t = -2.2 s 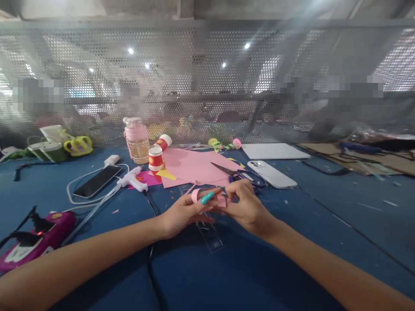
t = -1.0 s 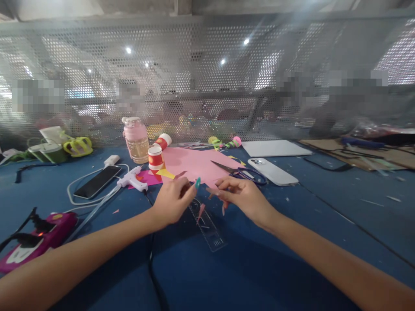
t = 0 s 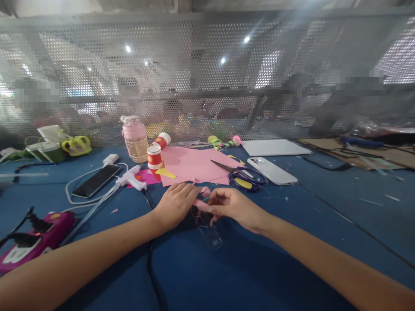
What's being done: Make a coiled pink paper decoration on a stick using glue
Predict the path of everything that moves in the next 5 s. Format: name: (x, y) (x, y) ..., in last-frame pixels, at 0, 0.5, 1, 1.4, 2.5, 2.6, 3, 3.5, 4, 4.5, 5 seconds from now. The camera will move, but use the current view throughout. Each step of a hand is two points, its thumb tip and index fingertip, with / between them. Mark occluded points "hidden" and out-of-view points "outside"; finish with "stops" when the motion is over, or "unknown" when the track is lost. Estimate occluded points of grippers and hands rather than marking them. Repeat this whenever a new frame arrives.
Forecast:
pink paper strip on a thin stick: (202, 204) (200, 198) (203, 193) (190, 221) (186, 222) (186, 224) (175, 218) (169, 206) (186, 193) (197, 188) (195, 196)
left hand: (197, 200)/(201, 193) (195, 197)/(198, 194) (202, 200)/(204, 201) (196, 190)/(198, 204) (194, 177)/(201, 197) (191, 178)/(198, 195) (187, 176)/(191, 186) (187, 179)/(180, 175) (175, 165)/(187, 166) (205, 192)/(197, 174) (202, 184)/(196, 180)
right hand: (202, 209)/(210, 205) (209, 202)/(211, 186) (208, 190)/(214, 161) (198, 177)/(207, 162) (194, 187)/(200, 158) unknown

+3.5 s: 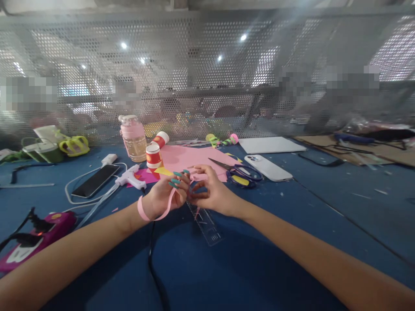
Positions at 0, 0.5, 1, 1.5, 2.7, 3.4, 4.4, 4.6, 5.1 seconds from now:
pink paper strip on a thin stick: (169, 204) (185, 191) (195, 186) (193, 193) (191, 179) (194, 192) (201, 196) (201, 196) (191, 199)
left hand: (186, 178)/(179, 174) (173, 164)/(185, 165) (203, 190)/(195, 172) (200, 182)/(194, 178) (202, 187)/(190, 179) (203, 191)/(191, 177) (212, 194)/(193, 174) (212, 194)/(193, 173) (205, 184)/(194, 168)
right hand: (190, 203)/(194, 171) (189, 198)/(196, 160) (197, 187)/(208, 145) (194, 184)/(212, 144) (195, 181)/(196, 167) (196, 185)/(195, 171) (196, 178)/(202, 161) (197, 177)/(202, 160) (206, 165)/(214, 155)

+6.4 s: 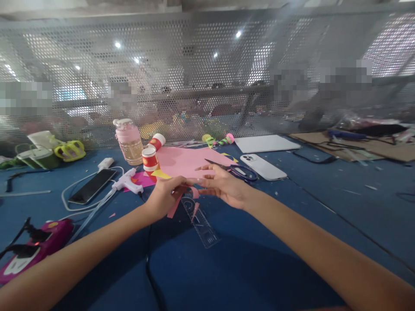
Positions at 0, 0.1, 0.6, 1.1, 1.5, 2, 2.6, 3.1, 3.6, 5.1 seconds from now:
pink paper strip on a thin stick: (182, 194) (181, 194) (182, 204) (193, 194) (183, 206) (181, 205) (181, 206) (191, 215) (191, 210) (193, 208)
left hand: (186, 186)/(192, 188) (184, 186)/(191, 188) (191, 192)/(188, 180) (195, 197)/(190, 186) (190, 191)/(183, 177) (189, 191)/(184, 176) (194, 192)/(187, 177) (200, 197)/(188, 175) (199, 201)/(197, 176) (195, 195)/(191, 168)
right hand: (193, 180)/(201, 168) (193, 185)/(199, 167) (194, 185)/(202, 162) (196, 180)/(205, 162) (194, 183)/(197, 163) (195, 177)/(197, 165) (194, 187)/(194, 166) (192, 181)/(204, 164) (193, 177)/(198, 167) (188, 187)/(197, 165)

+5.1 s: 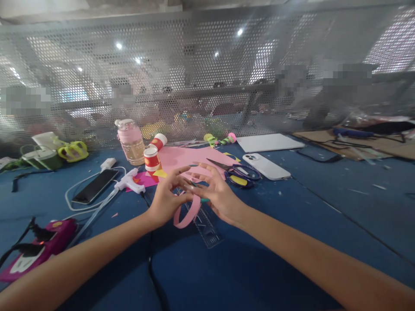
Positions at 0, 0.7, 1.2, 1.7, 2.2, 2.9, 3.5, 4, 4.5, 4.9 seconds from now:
pink paper strip on a thin stick: (194, 208) (195, 210) (200, 222) (189, 221) (194, 227) (201, 223) (212, 216) (207, 207) (183, 205) (175, 177)
left hand: (197, 194)/(192, 168) (195, 198)/(198, 183) (197, 202)/(198, 188) (191, 199)/(198, 198) (192, 193)/(192, 177) (192, 191)/(184, 176) (194, 189)/(187, 180) (197, 186)/(180, 178) (194, 192)/(183, 179) (190, 188)/(174, 173)
right hand: (189, 187)/(199, 165) (206, 169)/(200, 167) (210, 164)/(200, 166) (210, 167)/(201, 167) (210, 167)/(200, 168) (209, 172)/(200, 170) (210, 171)/(205, 164) (217, 174)/(211, 154) (212, 183)/(208, 160) (216, 182)/(209, 158)

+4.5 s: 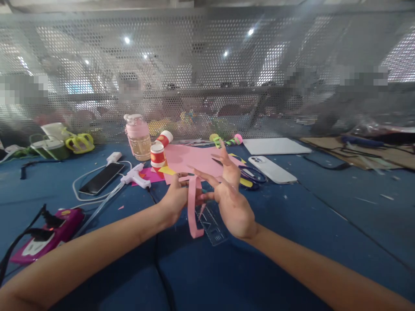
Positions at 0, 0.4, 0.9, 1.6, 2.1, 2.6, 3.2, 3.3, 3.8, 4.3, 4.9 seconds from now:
pink paper strip on a thin stick: (192, 200) (185, 172) (200, 180) (205, 191) (205, 190) (207, 193) (203, 194) (204, 194) (204, 194) (201, 196) (200, 204)
left hand: (202, 189)/(191, 175) (198, 185)/(183, 169) (202, 181)/(197, 167) (211, 188)/(208, 187) (203, 190)/(208, 181) (206, 187)/(201, 176) (210, 193)/(199, 166) (210, 194)/(200, 166) (207, 195)/(200, 168) (208, 196)/(201, 171) (209, 191)/(203, 178)
right hand: (225, 180)/(221, 157) (230, 179)/(223, 155) (234, 177)/(225, 154) (234, 176)/(224, 157) (243, 175)/(228, 157) (222, 174)/(227, 158) (199, 184)/(228, 144) (200, 184)/(228, 144) (206, 178)/(228, 144) (204, 178)/(225, 143) (204, 179)/(227, 137)

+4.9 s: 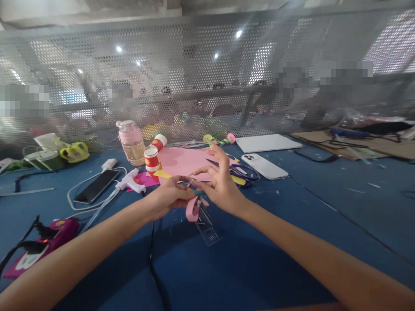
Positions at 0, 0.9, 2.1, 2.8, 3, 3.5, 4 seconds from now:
pink paper strip on a thin stick: (191, 206) (180, 191) (181, 192) (186, 186) (190, 189) (192, 181) (203, 183)
left hand: (200, 193)/(195, 180) (182, 179)/(182, 174) (178, 176)/(185, 170) (181, 181)/(185, 170) (183, 184)/(186, 172) (192, 189)/(195, 190) (203, 195)/(200, 206)
right hand: (194, 181)/(212, 140) (190, 202)/(197, 152) (196, 189)/(207, 143) (196, 190)/(222, 136) (194, 201)/(212, 139) (206, 166)/(216, 137) (202, 173)/(234, 129)

